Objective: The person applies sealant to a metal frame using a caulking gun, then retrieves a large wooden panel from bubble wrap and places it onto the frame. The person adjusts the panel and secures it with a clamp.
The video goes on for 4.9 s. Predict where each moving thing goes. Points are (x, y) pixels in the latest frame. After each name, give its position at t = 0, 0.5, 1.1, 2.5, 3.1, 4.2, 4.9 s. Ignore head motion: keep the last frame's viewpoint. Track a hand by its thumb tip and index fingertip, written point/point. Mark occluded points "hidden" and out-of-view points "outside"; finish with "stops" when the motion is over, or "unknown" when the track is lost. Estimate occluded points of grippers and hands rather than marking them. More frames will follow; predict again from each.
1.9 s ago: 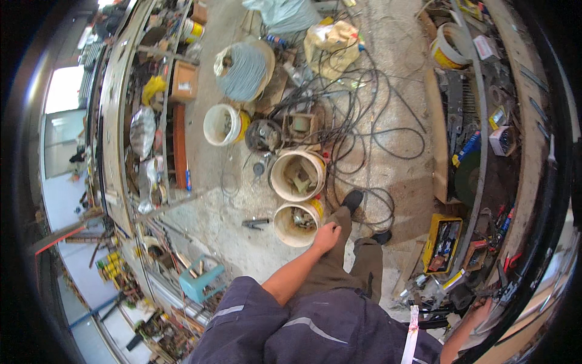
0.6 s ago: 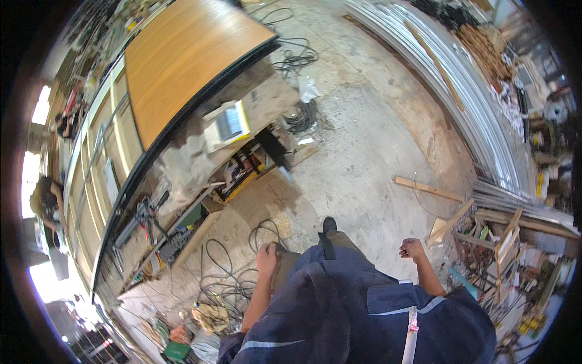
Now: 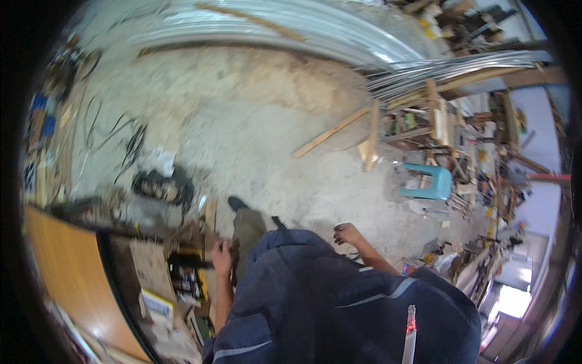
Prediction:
left hand: (225, 242)/(226, 244) (168, 158)/(170, 163) (158, 148)/(164, 153) unknown
right hand: (334, 233)/(333, 230) (310, 181)/(313, 179) (192, 7)/(193, 9) (45, 126)/(47, 126) (43, 191)/(45, 191) (52, 216)/(54, 214) (52, 249)/(55, 249)

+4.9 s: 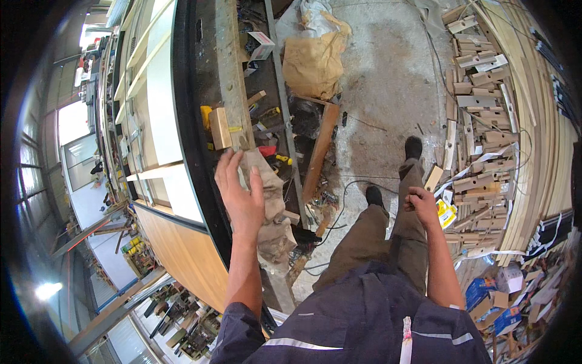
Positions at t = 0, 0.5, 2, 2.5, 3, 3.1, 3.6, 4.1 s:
left hand: (254, 171)/(239, 154) (247, 133)/(227, 113) (246, 142)/(226, 115) (245, 146)/(225, 119) (240, 149)/(218, 123) (240, 149)/(218, 124) (243, 142)/(221, 119) (239, 144)/(221, 119)
right hand: (411, 197)/(408, 192) (406, 175)/(402, 177) (401, 189)/(405, 192) (401, 191)/(402, 191) stops

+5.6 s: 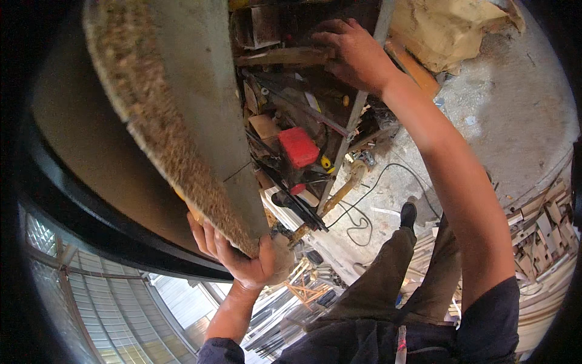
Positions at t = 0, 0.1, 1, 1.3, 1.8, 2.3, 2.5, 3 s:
short wooden batten: (286, 57) (282, 56) (301, 80) (431, 172) (513, 293) (478, 353) outside (116, 291)
left hand: (262, 237)/(215, 226) (264, 240)/(213, 232) (263, 228)/(223, 216) (270, 219)/(234, 205) (277, 202)/(237, 184) (297, 248)/(260, 219) outside (155, 320)/(146, 279)
right hand: (329, 57)/(316, 33) (325, 54)/(311, 33) (331, 100)/(332, 82) (441, 251)/(442, 224) (471, 313)/(480, 293) outside/(453, 337) outside outside

